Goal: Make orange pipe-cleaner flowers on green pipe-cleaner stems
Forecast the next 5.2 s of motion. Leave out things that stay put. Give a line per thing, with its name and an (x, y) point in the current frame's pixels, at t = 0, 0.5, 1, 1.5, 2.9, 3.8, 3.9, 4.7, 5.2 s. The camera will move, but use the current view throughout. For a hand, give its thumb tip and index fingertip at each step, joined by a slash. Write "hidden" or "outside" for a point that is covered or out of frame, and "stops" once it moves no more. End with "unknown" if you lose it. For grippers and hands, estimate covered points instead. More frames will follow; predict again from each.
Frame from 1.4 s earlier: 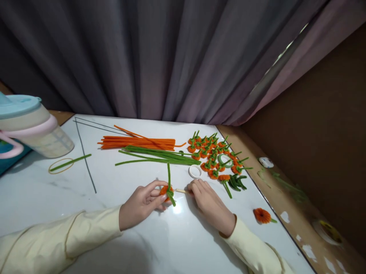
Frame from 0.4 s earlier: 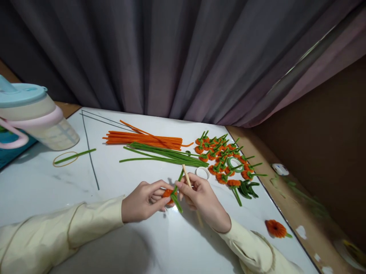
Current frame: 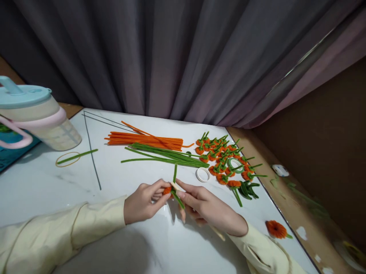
orange pipe-cleaner flower with green stem: (170, 192) (170, 190) (170, 192) (171, 207) (168, 193) (172, 199) (172, 198) (169, 204) (173, 202)
thin wooden stick: (197, 211) (196, 215) (200, 203) (211, 201) (196, 215) (198, 219) (200, 220) hidden hidden
left hand: (169, 196)/(173, 192) (174, 191)/(169, 189) (172, 191)/(170, 187) (174, 208)/(172, 204) (173, 196)/(168, 193) (171, 187)/(174, 192) (170, 178)/(171, 189) (177, 192)/(179, 209) (177, 199)/(180, 210)
right hand: (176, 192)/(170, 181) (173, 189)/(163, 191) (180, 189)/(176, 172) (201, 211)/(176, 195) (174, 189)/(171, 206) (176, 197)/(178, 215) (178, 197)/(176, 212) (184, 211)/(182, 221) (186, 208)/(177, 218)

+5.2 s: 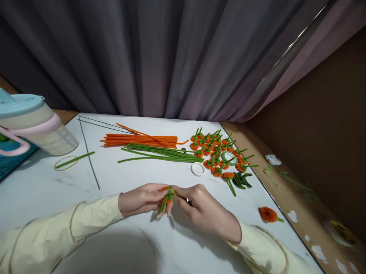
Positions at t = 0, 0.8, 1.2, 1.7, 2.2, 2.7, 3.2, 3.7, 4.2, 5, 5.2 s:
orange pipe-cleaner flower with green stem: (168, 195) (165, 187) (165, 192) (166, 201) (166, 201) (165, 200) (166, 201) (167, 194) (165, 200) (164, 192) (164, 193)
thin wooden stick: hidden (190, 201) (199, 191) stops
left hand: (170, 191)/(174, 201) (166, 185)/(171, 190) (164, 191)/(174, 195) (167, 197)/(170, 204) (171, 196)/(172, 203) (170, 197)/(171, 202) (172, 198)/(171, 202) (164, 190)/(163, 193) (164, 196)/(158, 204) (170, 192)/(161, 194) (169, 195)/(161, 196)
right hand: (179, 199)/(171, 209) (181, 194)/(172, 185) (188, 192)/(181, 187) (177, 198)/(171, 200) (173, 197)/(177, 205) (170, 195)/(175, 203) (171, 195)/(175, 202) (172, 187)/(175, 195) (169, 190)/(170, 200) (173, 196)/(163, 193) (172, 196)/(165, 193)

